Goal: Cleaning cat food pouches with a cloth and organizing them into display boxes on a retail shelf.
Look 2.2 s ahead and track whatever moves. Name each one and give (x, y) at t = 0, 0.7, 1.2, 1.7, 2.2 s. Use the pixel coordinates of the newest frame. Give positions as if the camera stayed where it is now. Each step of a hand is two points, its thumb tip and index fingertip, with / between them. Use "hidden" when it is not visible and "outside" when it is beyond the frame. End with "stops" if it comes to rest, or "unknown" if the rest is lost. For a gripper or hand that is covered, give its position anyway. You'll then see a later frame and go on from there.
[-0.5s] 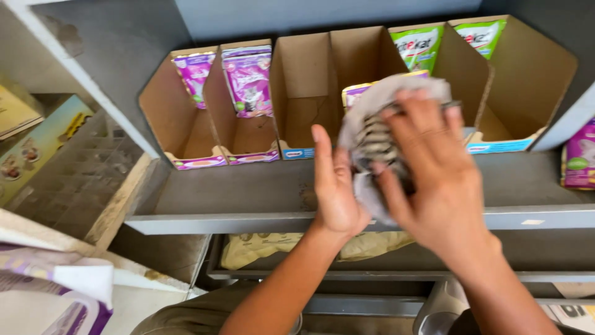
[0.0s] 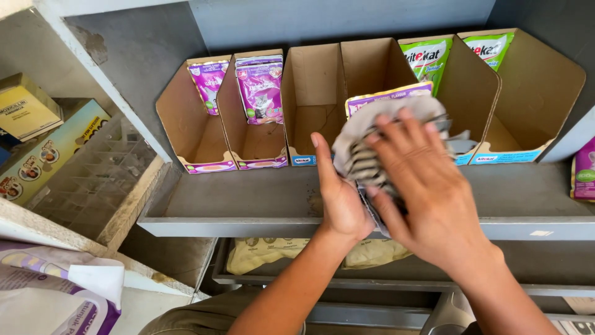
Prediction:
striped grey cloth: (386, 156) (390, 123) (407, 110) (383, 121) (396, 107)
purple cat food pouch: (392, 140) (399, 117) (399, 119) (404, 112) (398, 117)
left hand: (314, 140)/(372, 122) (320, 133)/(370, 106) (312, 128)/(391, 99) (324, 135)/(360, 107) (314, 130)/(385, 105)
right hand: (372, 189)/(372, 137) (372, 157)/(374, 117) (397, 141)/(409, 89) (367, 165)/(364, 117) (388, 144)/(398, 90)

